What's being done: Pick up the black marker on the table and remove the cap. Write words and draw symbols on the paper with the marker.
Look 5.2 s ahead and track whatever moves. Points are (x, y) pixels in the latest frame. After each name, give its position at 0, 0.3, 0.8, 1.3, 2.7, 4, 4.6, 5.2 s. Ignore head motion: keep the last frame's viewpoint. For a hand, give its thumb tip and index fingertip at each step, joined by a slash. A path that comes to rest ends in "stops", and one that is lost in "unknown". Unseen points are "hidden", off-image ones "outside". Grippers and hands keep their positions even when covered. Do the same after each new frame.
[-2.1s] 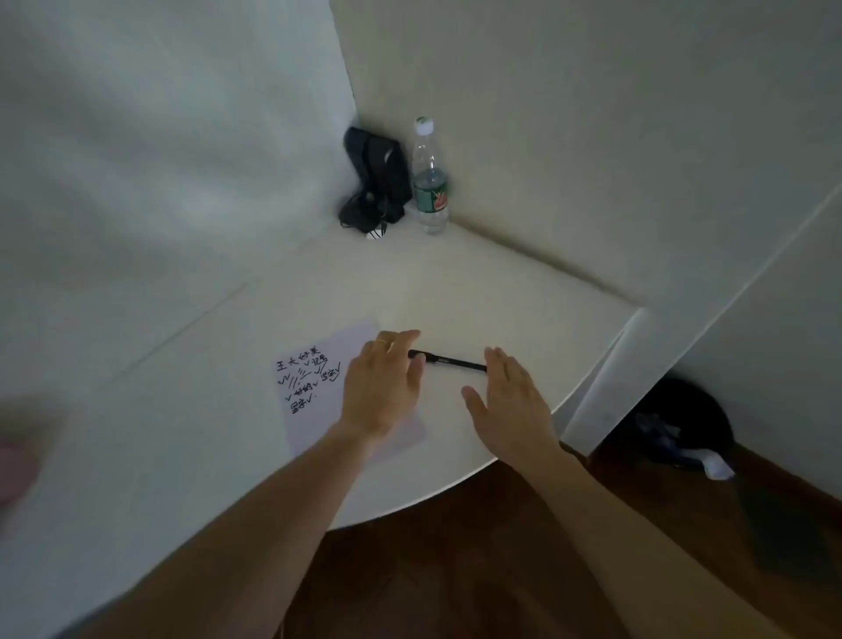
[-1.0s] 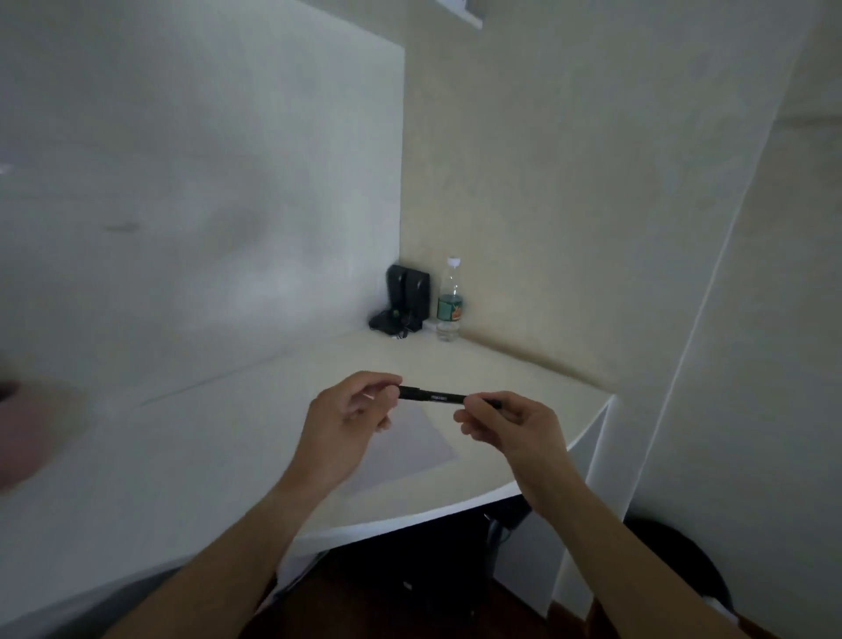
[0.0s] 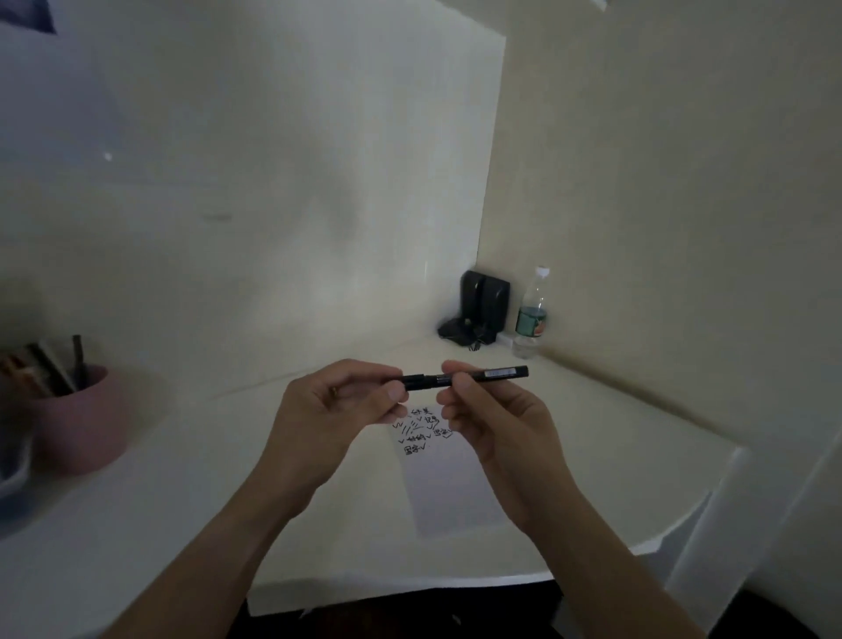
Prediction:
black marker: (471, 377) (443, 386) (476, 382) (469, 414) (480, 420) (483, 420) (485, 418) (490, 416)
black marker cap: (416, 382) (397, 392) (380, 386) (383, 401) (387, 408) stops
left hand: (397, 391)/(398, 377) (394, 397)/(399, 391) (369, 386)/(375, 392) (398, 405)/(383, 414) (400, 441)/(379, 425) stops
right hand: (464, 384)/(444, 372) (430, 383)/(416, 387) (463, 382)/(457, 384) (445, 423)/(444, 424) (457, 430)/(454, 431) (459, 430)/(457, 430) (461, 428)/(459, 430) (465, 424)/(463, 426)

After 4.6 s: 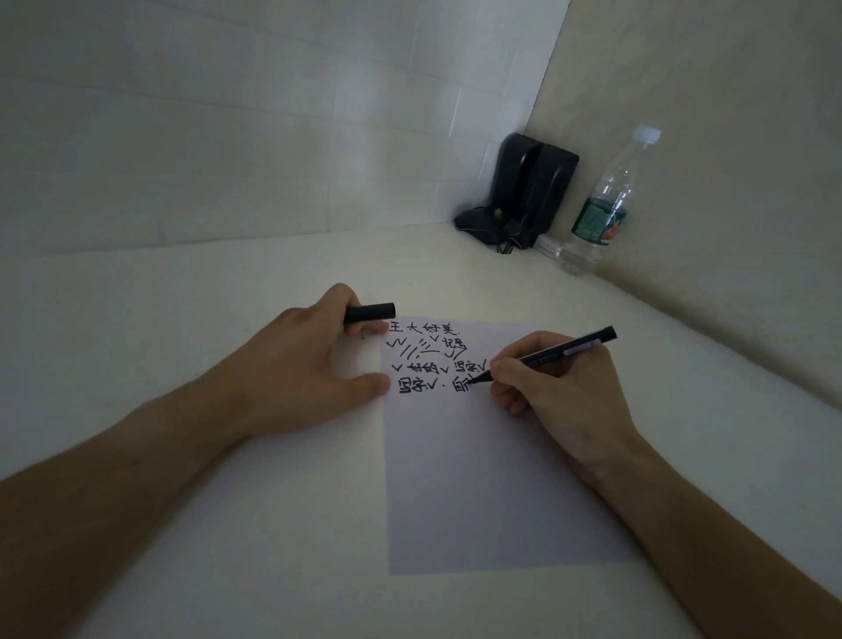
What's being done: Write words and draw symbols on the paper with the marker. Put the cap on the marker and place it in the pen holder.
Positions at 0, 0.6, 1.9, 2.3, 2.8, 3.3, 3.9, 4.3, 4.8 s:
black marker: (545, 356) (558, 353) (541, 357) (564, 351) (567, 355) (564, 338) (543, 325) (524, 320) (510, 328)
black marker cap: (370, 312) (369, 312) (370, 313) (370, 312) (369, 314) (370, 314) (381, 305) (407, 307) (416, 320)
left hand: (386, 376)/(352, 340) (385, 377)/(351, 342) (386, 375)/(348, 342) (385, 376)/(351, 341) (386, 375)/(352, 343) (385, 375)/(349, 342) (364, 310)/(342, 324) (384, 309)/(389, 318) (392, 318)/(400, 318)
right hand: (497, 366)/(494, 368) (506, 360)/(505, 365) (493, 370)/(489, 373) (513, 356)/(509, 362) (513, 362)/(514, 374) (509, 340)/(518, 333) (530, 328)/(504, 310) (516, 334)/(515, 316) (518, 337)/(498, 318)

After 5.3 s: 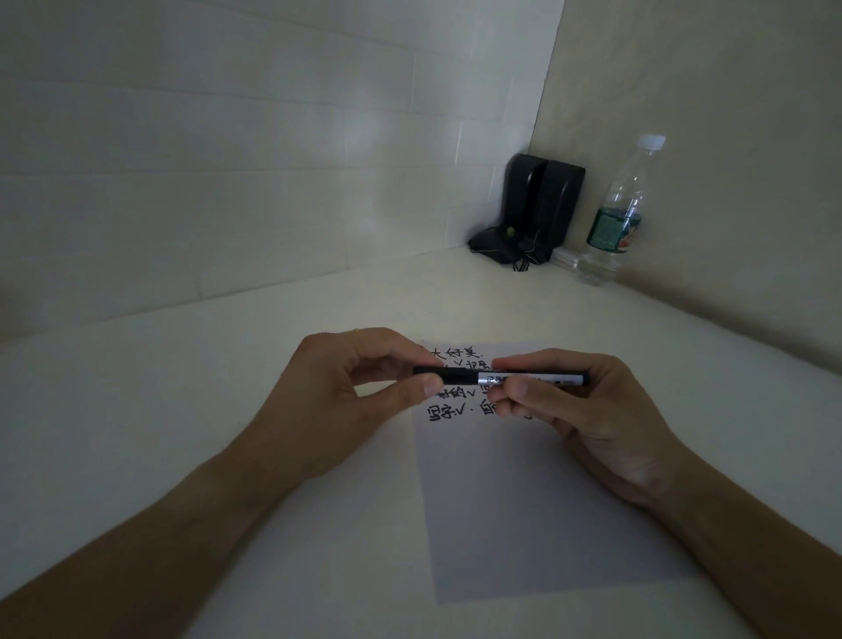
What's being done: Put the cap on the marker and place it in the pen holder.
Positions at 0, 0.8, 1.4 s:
black marker: (508, 378) (84, 397) outside
black marker cap: (445, 375) outside hidden
left hand: (431, 382)/(437, 366) outside outside
right hand: (517, 388)/(496, 365) (71, 387)/(170, 343) outside

